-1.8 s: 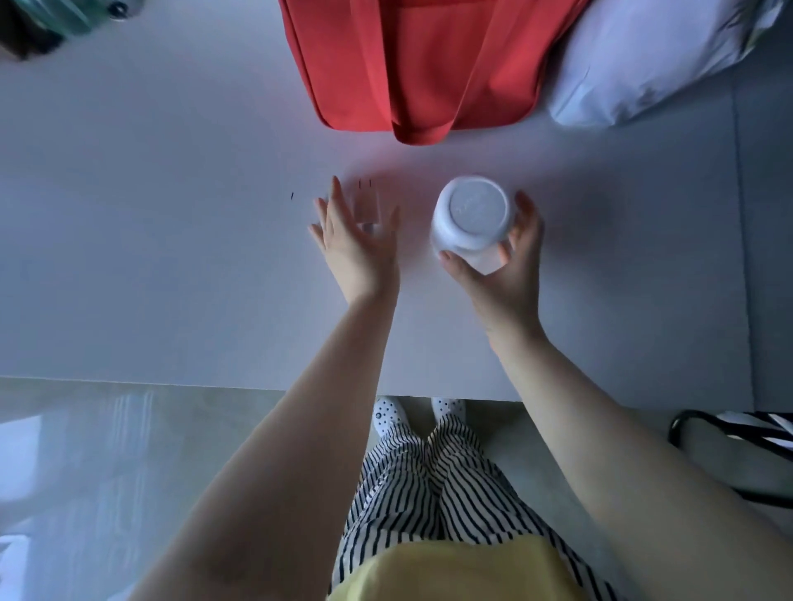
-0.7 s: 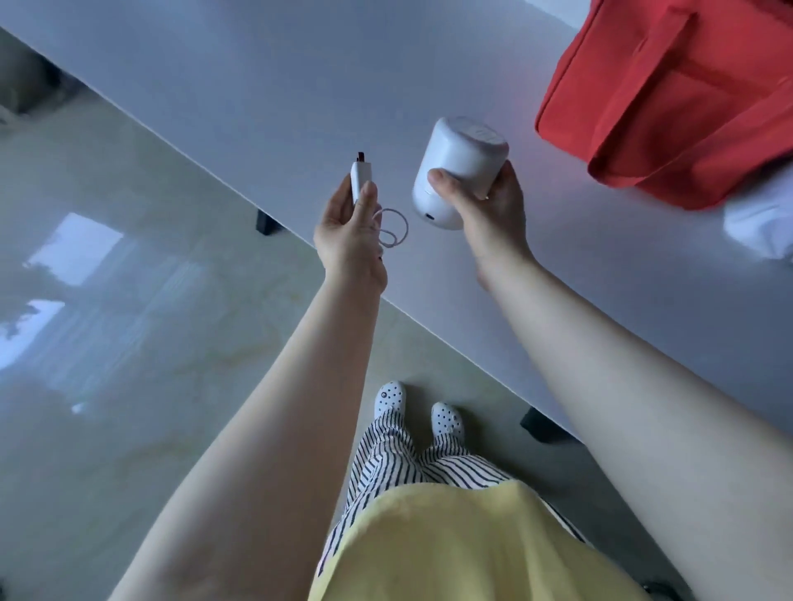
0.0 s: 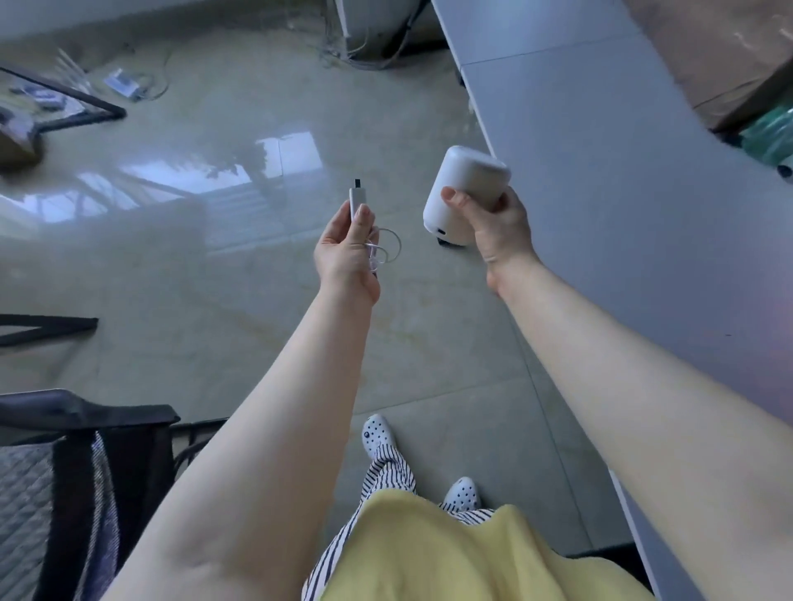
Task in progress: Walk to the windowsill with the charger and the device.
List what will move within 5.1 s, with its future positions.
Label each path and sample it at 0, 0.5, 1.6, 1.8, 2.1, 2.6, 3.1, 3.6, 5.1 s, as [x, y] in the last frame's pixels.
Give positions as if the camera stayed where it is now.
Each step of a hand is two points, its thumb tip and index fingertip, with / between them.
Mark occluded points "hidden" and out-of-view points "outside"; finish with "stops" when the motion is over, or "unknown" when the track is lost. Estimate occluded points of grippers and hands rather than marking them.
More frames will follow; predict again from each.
white charger with attached cable: [358, 201] [240, 142] [104, 5] outside outside outside outside outside outside
white cylindrical device: [466, 193] [331, 126] outside outside outside outside outside outside outside
left hand: [366, 210]/[357, 202] [247, 147]/[246, 146] [108, 10]/[111, 13] outside/[104, 3] outside outside outside outside outside
right hand: [443, 191]/[464, 182] [311, 121]/[336, 123] outside outside outside outside outside outside outside

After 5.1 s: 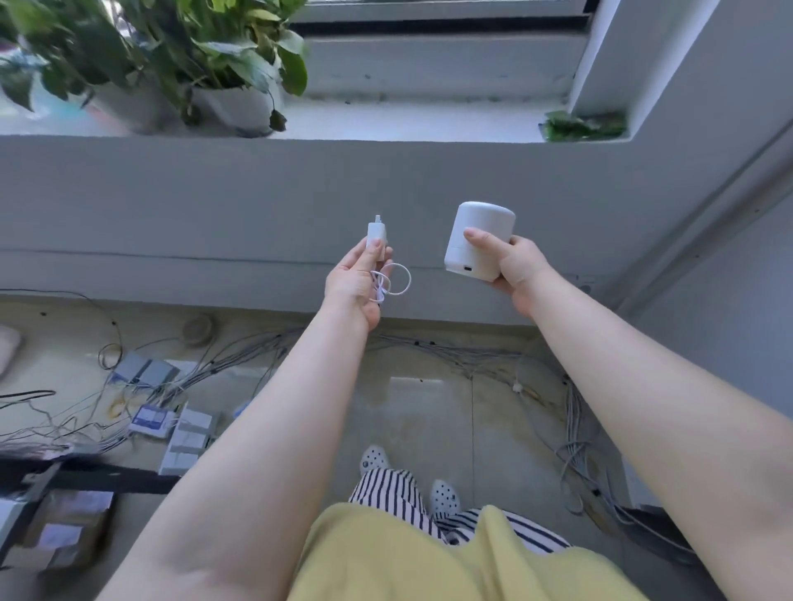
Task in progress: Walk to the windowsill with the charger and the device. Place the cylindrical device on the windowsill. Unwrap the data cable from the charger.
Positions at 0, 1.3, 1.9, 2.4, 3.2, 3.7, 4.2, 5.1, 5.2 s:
white charger with attached cable: [377, 233] [365, 80] [366, 82] [355, 71] [348, 82] [339, 74] [333, 63] stops
white cylindrical device: [478, 239] [448, 100] [450, 103] [436, 63] stops
left hand: [381, 242]/[376, 238] [369, 82]/[363, 87] [369, 86]/[364, 89] [348, 71]/[365, 72] [347, 78]/[356, 85] [332, 75]/[345, 77] [329, 67]/[339, 62] stops
right hand: [465, 230]/[474, 236] [424, 108]/[453, 82] [425, 116]/[461, 79] [376, 93]/[376, 95] [368, 81]/[372, 81] [386, 75]/[379, 83] [369, 90]/[368, 81] [370, 63]/[369, 63] [372, 59]/[371, 60]

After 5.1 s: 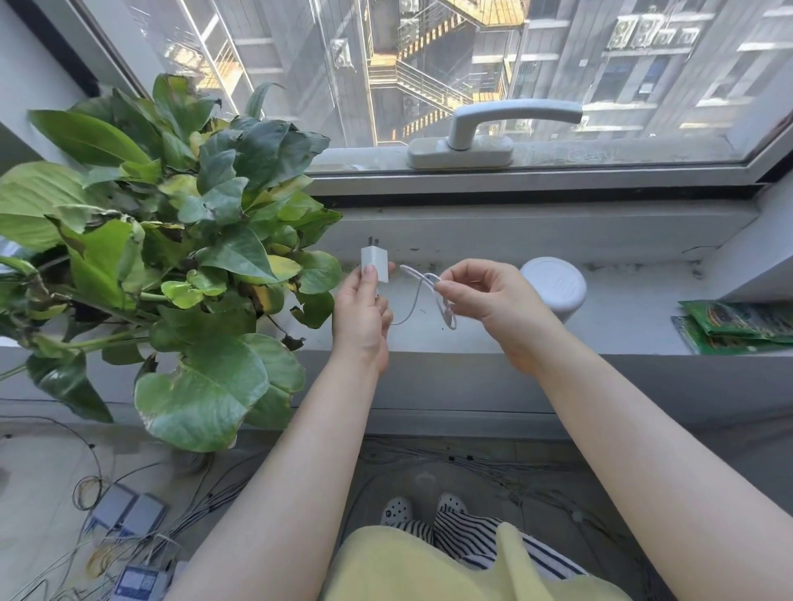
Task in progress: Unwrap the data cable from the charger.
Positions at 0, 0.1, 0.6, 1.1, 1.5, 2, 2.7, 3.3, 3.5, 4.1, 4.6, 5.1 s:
white charger with attached cable: [375, 263] [371, 263] [360, 266] [414, 274] [412, 280] [407, 272] [406, 273] [404, 270] [402, 266] [402, 270] [394, 272] [361, 260]
left hand: [370, 270]/[385, 266] [367, 270]/[382, 266] [354, 271]/[373, 267] [395, 249]/[433, 274] [426, 289]/[422, 291] [428, 282]/[429, 276] [432, 282]/[424, 272] [424, 278]/[433, 272] [422, 270]/[439, 264] [429, 272]/[433, 267] [419, 276]/[412, 284] [356, 260]/[370, 264]
right hand: [439, 285]/[440, 291] [443, 279]/[443, 286] [451, 272]/[453, 280] [447, 268]/[445, 276] [455, 264]/[447, 272] [449, 275]/[447, 262] [430, 298]/[435, 281] [426, 293]/[428, 292] [427, 292]/[428, 293] [416, 288]/[419, 287] [430, 286]/[449, 261] [477, 289]/[477, 255]

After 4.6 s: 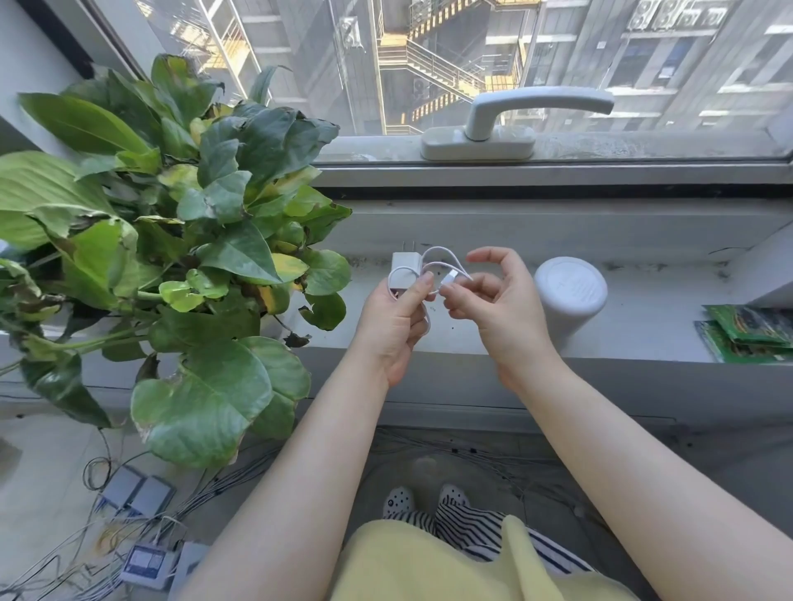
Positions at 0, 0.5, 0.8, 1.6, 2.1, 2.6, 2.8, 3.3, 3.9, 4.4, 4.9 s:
white charger with attached cable: [405, 270] [370, 257] [336, 246] [420, 253] [390, 237] [394, 228] [370, 231] [377, 232] [396, 233] [362, 223] [378, 228]
left hand: [431, 275]/[424, 283] [365, 256]/[379, 261] [335, 266]/[348, 258] [415, 256]/[432, 256] [380, 235]/[407, 241] [395, 227]/[400, 243] [366, 232]/[379, 255] [376, 232]/[390, 248] [395, 233]/[406, 251] [364, 226]/[368, 241] [376, 230]/[389, 248]
right hand: [442, 286]/[464, 261] [492, 291]/[493, 255] [516, 274]/[506, 255] [477, 260]/[472, 249] [475, 275]/[464, 272] [454, 280]/[436, 286] [538, 218]/[510, 235] [444, 274]/[439, 275] [435, 270]/[432, 274] [456, 253]/[454, 262] [422, 282]/[414, 296]

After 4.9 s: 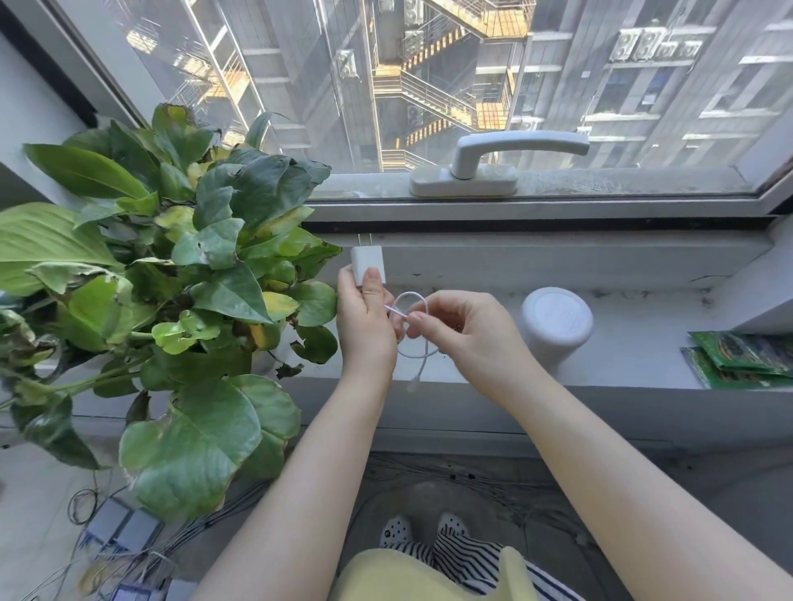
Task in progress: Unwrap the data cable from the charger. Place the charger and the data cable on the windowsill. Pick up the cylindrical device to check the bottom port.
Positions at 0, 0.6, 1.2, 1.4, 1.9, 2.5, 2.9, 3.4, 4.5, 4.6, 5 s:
white charger with attached cable: [368, 264] [361, 246] [398, 271] [393, 263] [364, 242] [396, 269] [410, 306] [415, 308] stops
white cylindrical device: [553, 326] [553, 326] [553, 326] [553, 326] [553, 326] [553, 326] [553, 326] [553, 326] [538, 311] [532, 310] [526, 305]
left hand: [367, 265]/[380, 282] [357, 251]/[393, 244] [399, 277]/[412, 275] [393, 268]/[400, 264] [362, 247]/[370, 250] [391, 271]/[401, 274] [411, 307]/[404, 306] [413, 303]/[396, 308] [519, 349]/[500, 288] [514, 349]/[494, 288] [510, 329]/[494, 294]
right hand: [412, 316]/[404, 329] [460, 301]/[460, 310] [448, 297]/[433, 296] [453, 296]/[443, 303] [464, 256]/[453, 271] [448, 318]/[432, 314] [450, 329]/[449, 333] [449, 328]/[448, 321] [518, 355]/[533, 293] [513, 353]/[527, 293] [511, 340]/[516, 290]

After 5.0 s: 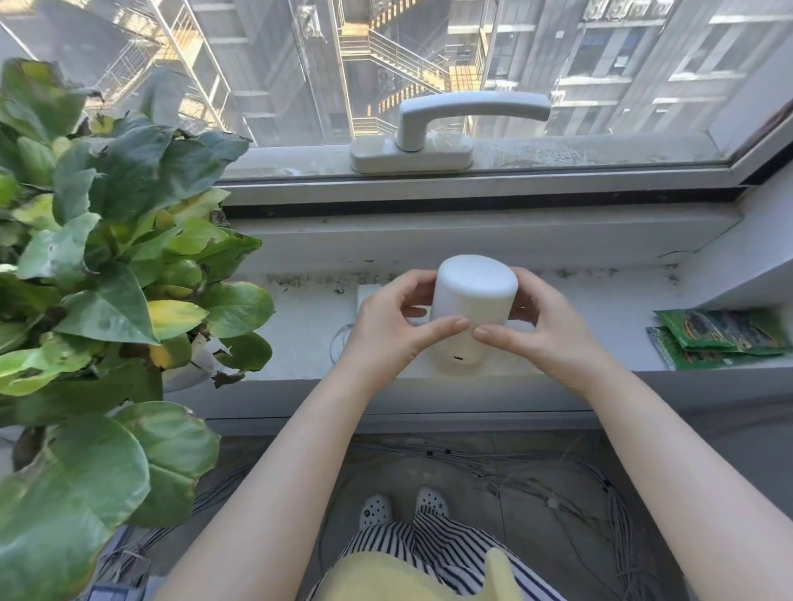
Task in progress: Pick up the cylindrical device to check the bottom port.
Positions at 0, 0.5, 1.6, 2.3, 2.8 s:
white cylindrical device: [471, 307] [450, 308] [465, 313] [470, 302] [470, 296]
left hand: [467, 323]/[450, 282] [432, 283]/[434, 311] [450, 299]/[444, 306] [462, 282]/[440, 316] [456, 279]/[439, 313]
right hand: [467, 334]/[474, 277] [474, 314]/[453, 291] [487, 297]/[465, 294] [491, 278]/[471, 276] [489, 276]/[470, 276]

